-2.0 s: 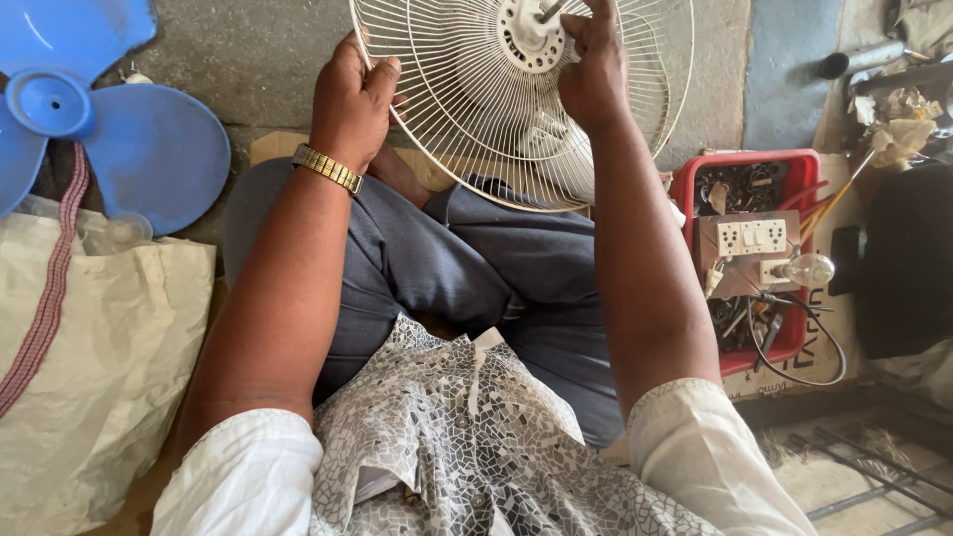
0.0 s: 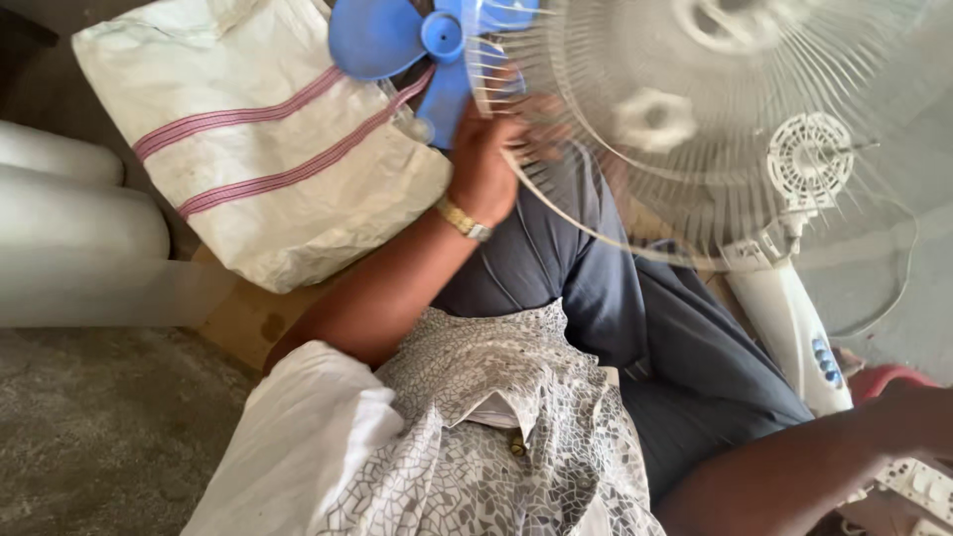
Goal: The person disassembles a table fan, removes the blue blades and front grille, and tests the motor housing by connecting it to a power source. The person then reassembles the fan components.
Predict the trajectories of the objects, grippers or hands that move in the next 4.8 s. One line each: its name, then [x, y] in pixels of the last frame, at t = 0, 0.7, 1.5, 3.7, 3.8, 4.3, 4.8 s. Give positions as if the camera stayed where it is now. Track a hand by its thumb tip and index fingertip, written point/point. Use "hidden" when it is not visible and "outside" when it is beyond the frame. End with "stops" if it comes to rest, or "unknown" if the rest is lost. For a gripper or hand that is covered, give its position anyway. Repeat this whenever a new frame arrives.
white wire fan grille: [730, 33] [259, 90] [299, 109] stops
blue fan blade: [442, 36] [442, 36] [442, 36] hidden [238, 92] [364, 115] [364, 115]
white plastic locking nut: [652, 121] [311, 160] [325, 158] [325, 158] [325, 158] hidden hidden
left hand: [510, 126]/[515, 80] [280, 177]/[282, 180] [476, 119]/[463, 97] [218, 110]/[209, 124] [250, 134]/[236, 143] [602, 127]/[609, 119] [759, 207]/[811, 122]

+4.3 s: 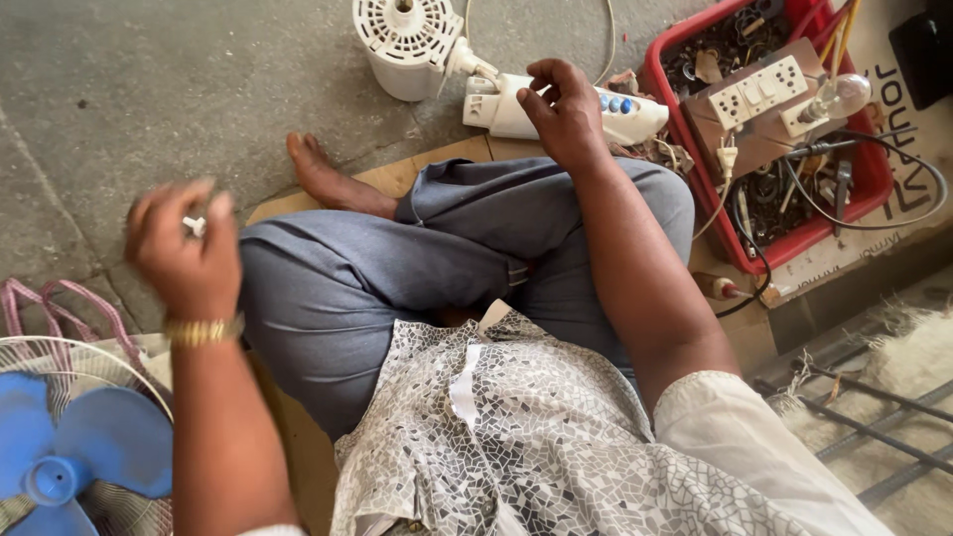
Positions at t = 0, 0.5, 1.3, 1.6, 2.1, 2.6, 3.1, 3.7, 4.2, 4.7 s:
white fan motor housing with stand: [410, 42] [410, 42] [390, 46] [394, 51] [413, 74] [416, 70] [411, 77] [409, 78] [426, 84] [402, 87]
left hand: [214, 214]/[209, 203] [411, 87]/outside [388, 72]/[336, 17] [398, 85]/[348, 21] [419, 102]/[365, 33] [421, 104]/[362, 35] [419, 105]/[361, 37] [418, 105]/[361, 37] [419, 103]/[370, 51] [419, 100]/[371, 48]
right hand: [522, 95]/[534, 72] [502, 94]/[518, 61] [398, 20]/outside [399, 17]/[402, 3] [406, 34]/[398, 20] [395, 40]/[427, 31] [404, 37]/[411, 31] [393, 35]/[418, 31] [446, 38]/[455, 40] [398, 49]/[428, 64]

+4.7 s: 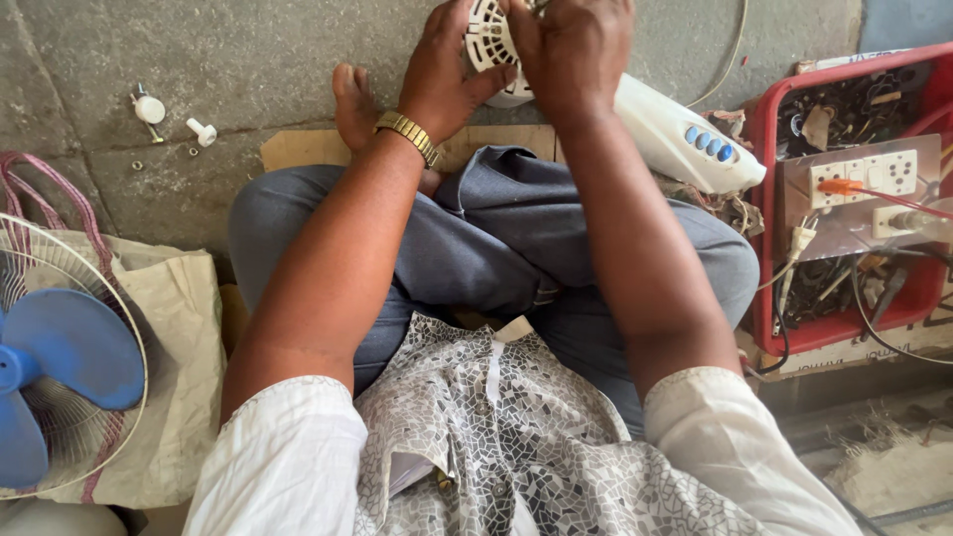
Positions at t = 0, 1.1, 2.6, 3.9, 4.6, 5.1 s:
white fan motor housing with stand: [494, 42] [521, 40] [507, 44] [497, 36] [568, 48] [534, 39]
left hand: [513, 70]/outside [484, 26]/outside [473, 34]/[454, 9] outside [534, 142]/outside [528, 108]/outside
right hand: [515, 5]/[545, 36] [509, 92]/outside [597, 146]/[641, 78] [532, 50]/outside [671, 63]/outside outside

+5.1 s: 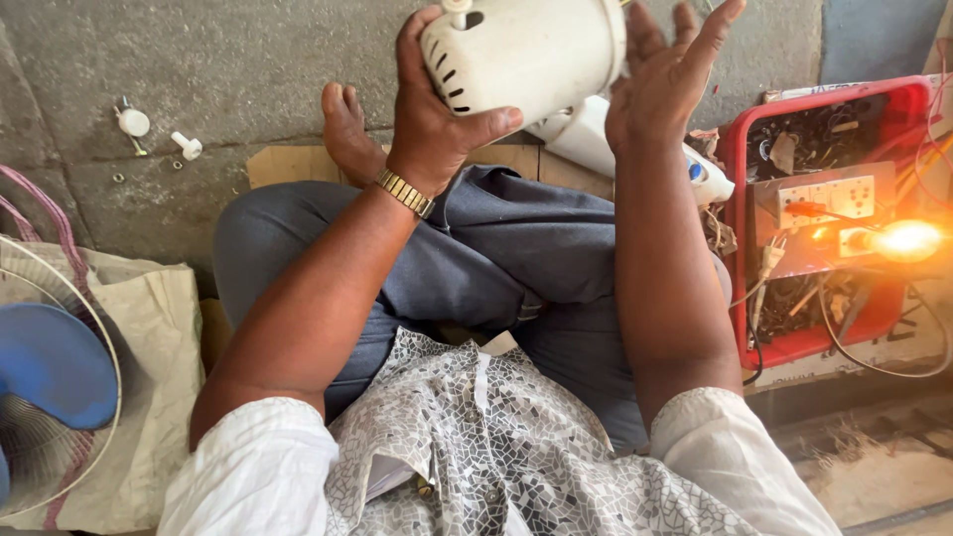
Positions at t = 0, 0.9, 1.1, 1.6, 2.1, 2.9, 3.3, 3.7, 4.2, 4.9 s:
white fan motor housing with stand: [524, 57] [536, 108] [543, 101] [553, 108] [552, 106] [552, 105] [536, 98] [547, 107] stops
left hand: [518, 120]/[444, 12] [527, 169]/[498, 52] [523, 168]/[495, 52] [521, 176]/[502, 57] [523, 175]/[506, 55] [525, 175]/[509, 55] [518, 168]/[489, 48] [518, 172]/[498, 52] [510, 176]/[494, 54] [509, 180]/[498, 56]
right hand: [735, 23]/outside [511, 89]/[541, 84] [525, 102]/[547, 60] [527, 117]/[546, 73] [528, 121]/[547, 70] [506, 107]/[544, 94] [528, 100]/[543, 88] [528, 111]/[541, 86] [514, 115]/[540, 75] [524, 116]/[547, 76]

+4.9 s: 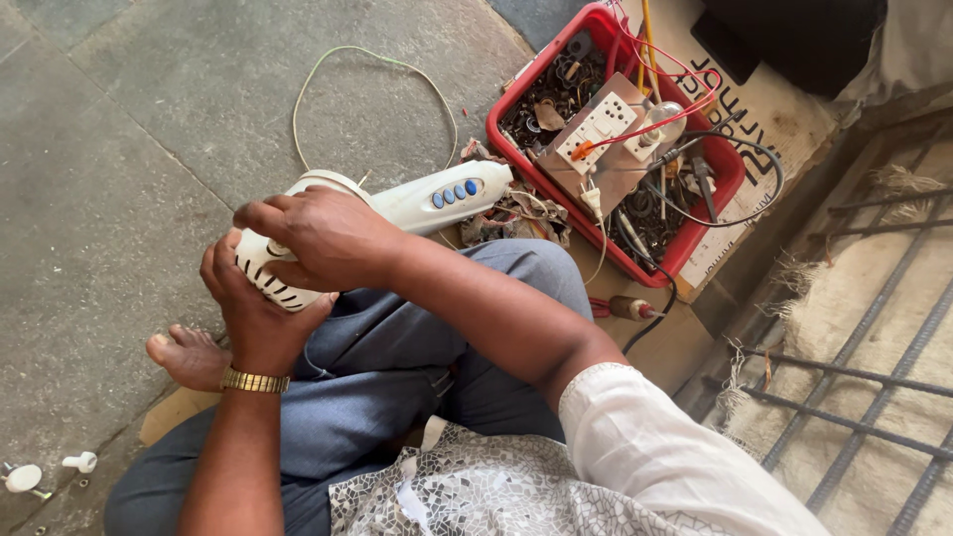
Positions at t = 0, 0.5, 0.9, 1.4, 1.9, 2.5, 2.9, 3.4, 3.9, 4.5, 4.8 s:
orange plug with red wires: [582, 150] [582, 150] [582, 150] [582, 150] [582, 150] [582, 150] [582, 150] [582, 150] [585, 145] [600, 117] [634, 62]
right hand: [263, 270]/[262, 228] [240, 254]/[284, 232] [254, 254]/[280, 231] [289, 256]/[259, 226] [261, 255]/[303, 233] [265, 263]/[287, 230] [520, 185]/[549, 158] [580, 169]/[610, 138] [575, 159]/[594, 132] [589, 133]/[607, 120] [630, 89]/[642, 69]

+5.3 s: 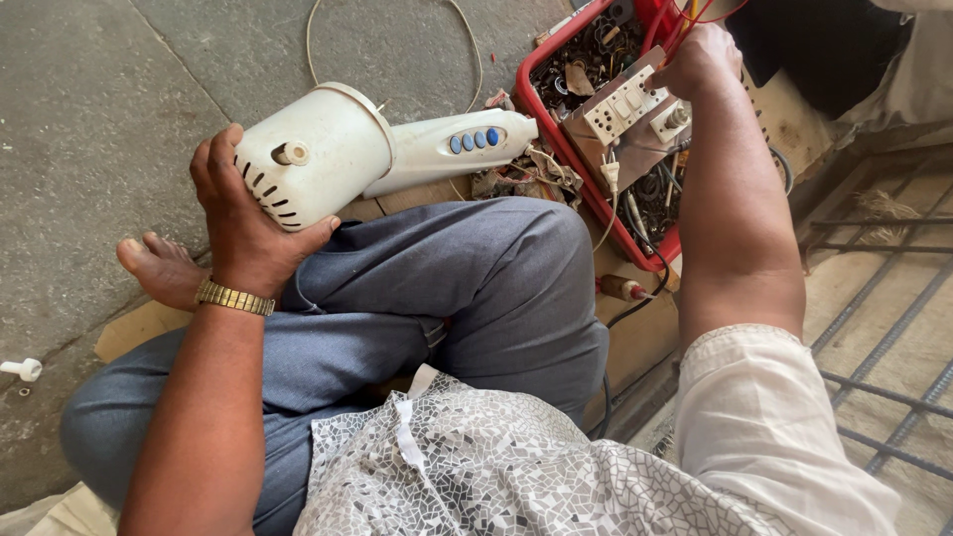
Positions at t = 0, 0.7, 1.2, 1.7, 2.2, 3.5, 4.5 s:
orange plug with red wires: [666, 54] hidden hidden hidden hidden hidden [660, 78]
right hand: [649, 87]/[678, 60] [639, 98]/[673, 71] [640, 97]/[668, 74] [643, 95]/[674, 72] [642, 97]/[673, 74] [639, 94]/[670, 72] [417, 157]/[439, 146]

